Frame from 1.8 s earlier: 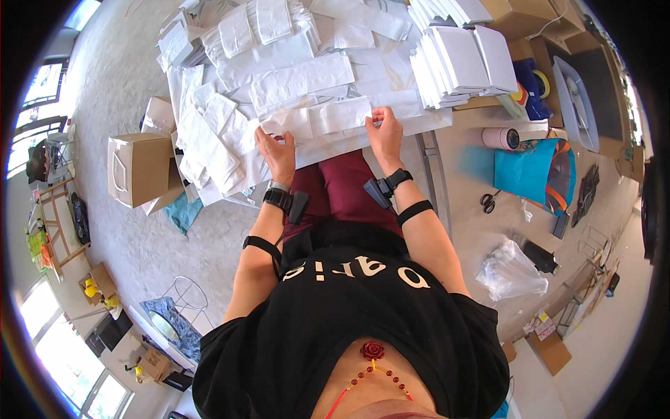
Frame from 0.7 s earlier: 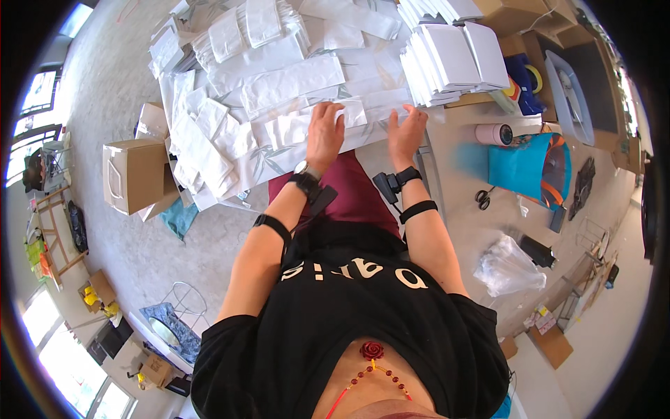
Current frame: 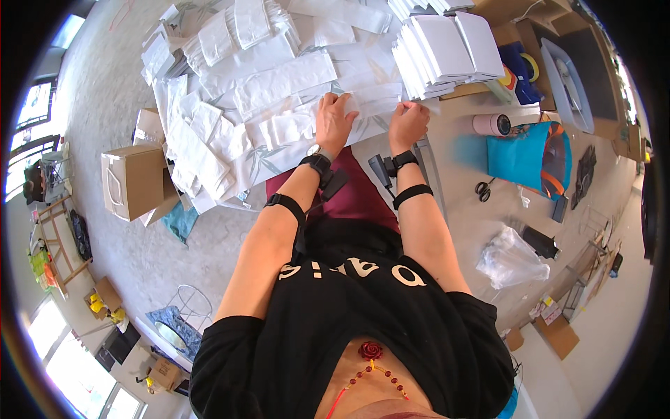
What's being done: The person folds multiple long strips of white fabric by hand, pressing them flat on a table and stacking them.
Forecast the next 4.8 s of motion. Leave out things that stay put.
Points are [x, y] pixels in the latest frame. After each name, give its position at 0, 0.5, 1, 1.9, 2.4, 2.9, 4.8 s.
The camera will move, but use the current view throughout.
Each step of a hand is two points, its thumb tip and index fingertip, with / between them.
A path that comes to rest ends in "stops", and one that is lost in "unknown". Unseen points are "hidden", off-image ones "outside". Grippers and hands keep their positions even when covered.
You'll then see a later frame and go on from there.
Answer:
white fabric strip: [368, 102] [360, 102] [336, 102] [331, 111] [335, 111] [335, 111] hidden
white fabric strip: [285, 81] [285, 81] [285, 81] [285, 81] [285, 81] [285, 81] [292, 122]
left hand: [356, 114]/[350, 95] [358, 115]/[351, 93] [351, 113]/[350, 106] [320, 111]/[319, 117] [320, 110]/[318, 116] [320, 112]/[319, 118] [259, 121]/[261, 121]
right hand: [400, 106]/[407, 104] [380, 100]/[385, 97] [351, 108]/[353, 100] [360, 110]/[359, 104] [362, 90]/[356, 87] [356, 92]/[350, 87] [314, 132]/[314, 107]

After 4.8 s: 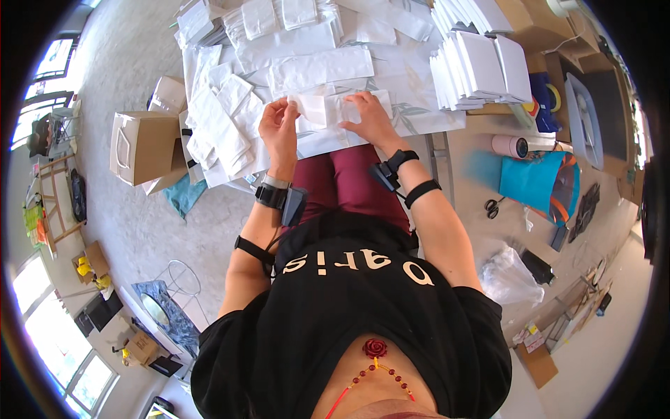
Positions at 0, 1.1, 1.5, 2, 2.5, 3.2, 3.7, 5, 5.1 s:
white fabric strip: [342, 105] [342, 105] [342, 105] [342, 105] [342, 105] [327, 99] [338, 100] [313, 101] [311, 102]
white fabric strip: [322, 109] [378, 98] [382, 103] [382, 104] [390, 105] stops
left hand: [291, 102]/[292, 103] [329, 126]/[322, 112] [329, 126]/[325, 118] [329, 127]/[326, 118] [329, 127]/[327, 118] [324, 122]/[320, 117] [308, 113]/[304, 112] [308, 118]/[306, 117] [309, 118]/[307, 117]
right hand: [341, 123]/[345, 99] [411, 92]/[411, 93] [413, 104]/[413, 106] [413, 108]/[416, 112] [401, 108]/[405, 105] [348, 117]/[343, 100] [345, 120]/[340, 99] [344, 105]/[348, 102] [344, 105]/[348, 102]

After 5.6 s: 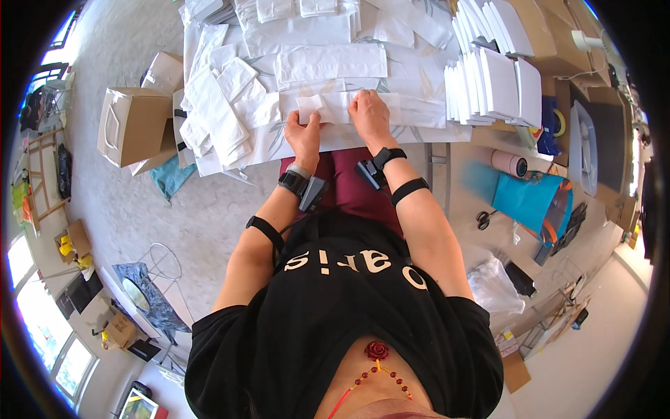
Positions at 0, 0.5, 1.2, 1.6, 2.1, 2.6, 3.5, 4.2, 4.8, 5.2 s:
white fabric strip: [328, 107] [327, 108] [327, 108] [328, 108] [330, 107] [336, 98] [374, 103] [373, 107] [376, 107] [367, 106]
left hand: [315, 112]/[312, 113] [315, 112]/[312, 114] [316, 111]/[313, 112] [315, 112]/[312, 112] [312, 112]/[310, 108] [333, 106]/[336, 98] [363, 105]/[363, 104] [348, 110]/[342, 93] [372, 140]/[361, 101] [367, 138]/[361, 101]
right hand: [353, 101]/[358, 101] [350, 101]/[358, 100] [351, 100]/[357, 99] [355, 103]/[358, 99] [352, 118]/[350, 98] [352, 118]/[347, 96] [374, 113]/[388, 96] [394, 108]/[399, 98] [395, 109]/[401, 98] [365, 126]/[370, 102]

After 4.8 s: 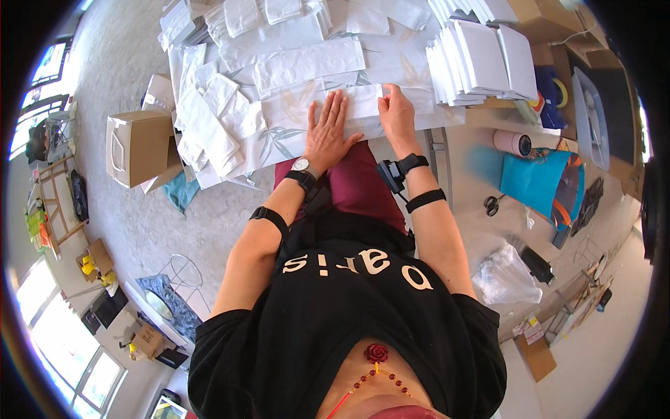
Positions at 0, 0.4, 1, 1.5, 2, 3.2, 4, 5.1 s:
white fabric strip: [309, 63] [309, 63] [309, 63] [309, 63] [309, 63] [306, 65] [317, 65] [300, 88]
left hand: [362, 135]/[344, 97] [357, 133]/[345, 97] [321, 104]/[317, 98] [330, 100]/[324, 100] [333, 101]/[327, 97] [346, 62]/[342, 61] [337, 56]/[334, 56] [302, 93]/[301, 88]
right hand: [381, 101]/[385, 88] [352, 122]/[353, 97] [349, 119]/[349, 93] [350, 121]/[350, 94] [348, 125]/[352, 96] unknown

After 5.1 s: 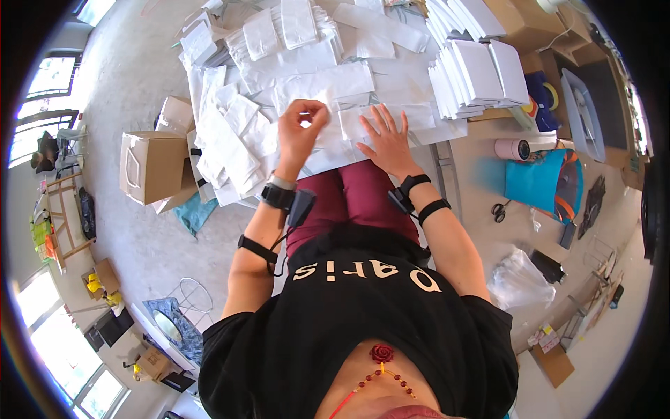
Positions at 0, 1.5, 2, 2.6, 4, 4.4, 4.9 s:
white fabric strip: [319, 108] [337, 120] stops
left hand: [322, 112]/[320, 108] [341, 124]/[339, 121] [342, 125]/[340, 122] [342, 125]/[340, 122] [338, 123]/[336, 121] stops
right hand: [360, 143]/[363, 117] [349, 123]/[350, 119] stops

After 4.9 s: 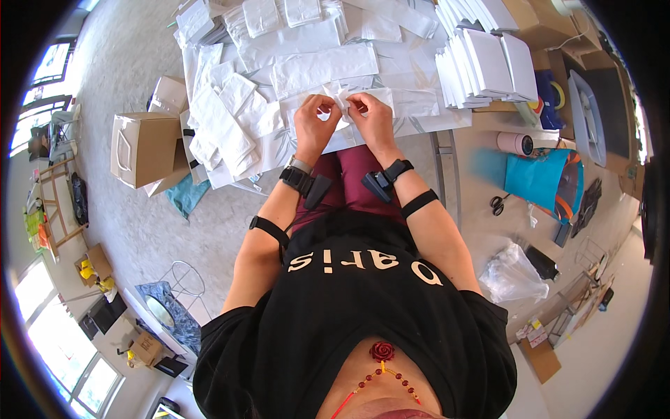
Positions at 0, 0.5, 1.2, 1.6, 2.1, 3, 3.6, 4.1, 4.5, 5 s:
left hand: [335, 106]/[333, 104] [340, 102]/[334, 100] [309, 108]/[313, 113] [305, 110]/[311, 115] [301, 126]/[294, 128] [301, 129]/[294, 128] [298, 129]/[288, 124] [296, 127]/[289, 123] [288, 122]/[281, 118] [285, 122]/[275, 118]
right hand: [350, 106]/[350, 99] [350, 104]/[350, 99] [369, 99]/[368, 101] [389, 102]/[390, 101] [388, 105]/[395, 98] [391, 112]/[385, 95] [391, 112]/[381, 94] [391, 115]/[381, 98] [392, 113]/[383, 95] [393, 110]/[385, 92]

